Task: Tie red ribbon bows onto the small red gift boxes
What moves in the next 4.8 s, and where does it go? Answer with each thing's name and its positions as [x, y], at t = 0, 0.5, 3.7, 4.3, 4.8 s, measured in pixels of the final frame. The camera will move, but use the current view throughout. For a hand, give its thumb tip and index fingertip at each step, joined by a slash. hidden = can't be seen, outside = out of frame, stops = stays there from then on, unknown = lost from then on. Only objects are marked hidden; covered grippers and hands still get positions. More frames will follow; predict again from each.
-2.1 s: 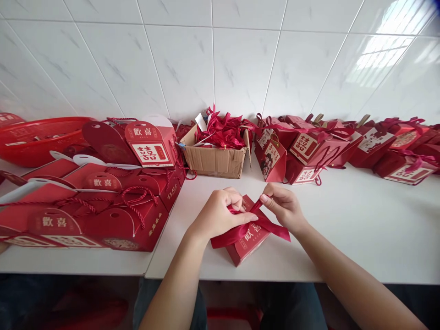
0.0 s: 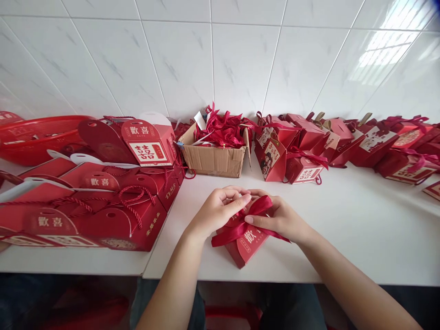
red gift box with tied bow: [245, 235] [245, 235] [313, 147] stops
small red gift box with rounded flaps: [150, 143] [150, 143] [150, 143] [142, 146] [177, 168]
left hand: [251, 195]/[240, 214] [249, 192]/[241, 211] [231, 183]/[232, 193] [220, 217]/[204, 227] [208, 223]/[199, 228]
right hand: [247, 219]/[242, 215] [247, 218]/[249, 219] [305, 163]/[343, 145] [151, 142]/[174, 106] unknown

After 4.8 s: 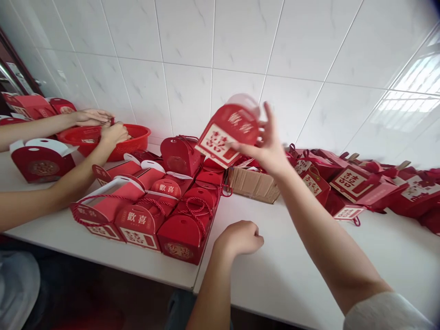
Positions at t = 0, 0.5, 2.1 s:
small red gift box with rounded flaps: [244, 185] [296, 223] [295, 227]
left hand: [260, 243]/[252, 246] [265, 231]/[260, 233] [282, 215]/[268, 202]

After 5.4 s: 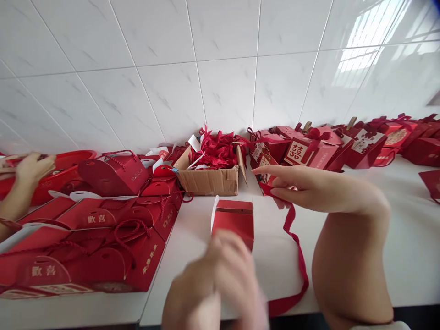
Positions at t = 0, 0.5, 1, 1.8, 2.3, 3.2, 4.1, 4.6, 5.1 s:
red satin ribbon: [297, 243] [293, 247] [293, 248] [297, 249] [302, 250] [298, 243] [292, 240] [268, 238] [264, 250]
right hand: [273, 190]/[250, 174] [275, 197]/[252, 178] [273, 200]/[264, 197] [270, 206]/[277, 213] [266, 207]/[274, 215] [257, 212]/[273, 212] [240, 192]/[247, 195] [229, 194]/[242, 201] [233, 201]/[246, 204]

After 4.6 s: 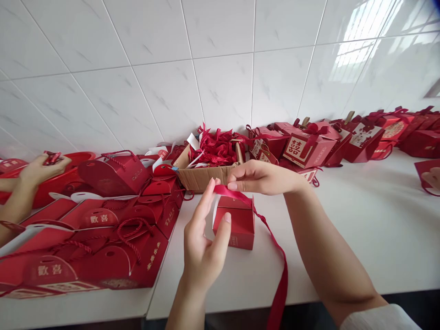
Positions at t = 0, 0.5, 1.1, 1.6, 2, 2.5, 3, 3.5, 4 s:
red satin ribbon: [269, 231] [266, 243] [265, 243] [264, 244] [264, 244] [263, 243] [264, 241] [261, 239] [218, 208]
left hand: [229, 214]/[214, 181] [215, 202]/[215, 199] [213, 202]/[215, 196] [212, 202]/[212, 192] [213, 202]/[214, 193] [213, 202]/[215, 194] [214, 202]/[215, 194] [204, 200]/[204, 191] [114, 225]/[109, 203]
right hand: [230, 189]/[242, 196] [234, 197]/[247, 199] [227, 201]/[237, 202] [226, 200]/[239, 201] [224, 199]/[237, 202] [221, 200]/[238, 200] [220, 199]/[229, 205] [218, 195]/[231, 201] [251, 188]/[255, 192]

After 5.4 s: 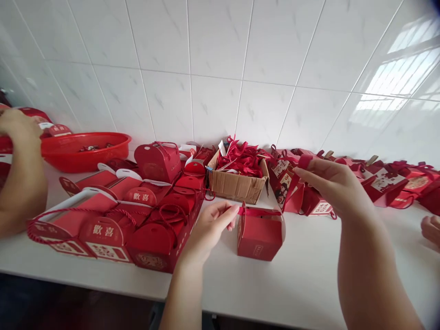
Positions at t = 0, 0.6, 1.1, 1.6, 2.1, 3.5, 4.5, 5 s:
small red gift box with rounded flaps: [261, 233] [268, 229] [279, 228] [270, 223] stops
red satin ribbon: [243, 211] [315, 187] [296, 201] [323, 183] [316, 178] [313, 172] [295, 159] [292, 159]
left hand: [239, 205]/[232, 225] [287, 190]/[281, 199] [286, 170]/[291, 170] [276, 163]/[284, 165] [270, 152]/[265, 139] [276, 142]/[274, 144] [299, 159]/[291, 165] [297, 163]/[291, 168]

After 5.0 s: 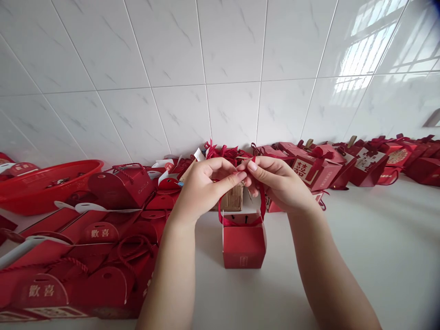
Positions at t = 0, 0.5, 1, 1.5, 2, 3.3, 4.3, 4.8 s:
red satin ribbon: [243, 170] [241, 184] [239, 181] [239, 174] [240, 171] [239, 213] [239, 217] [243, 216]
left hand: [249, 174]/[246, 179] [240, 175]/[239, 188] [231, 182]/[243, 180] [232, 178]/[232, 173] [227, 173]/[234, 164] [198, 210]/[199, 208] [202, 222]/[198, 226] [238, 230]/[235, 214]
right hand: [250, 164]/[243, 175] [247, 185]/[245, 192] [248, 180]/[242, 188] [246, 175]/[244, 185] [257, 163]/[249, 168] [287, 201]/[287, 205] [271, 211]/[275, 216] [271, 212]/[274, 218]

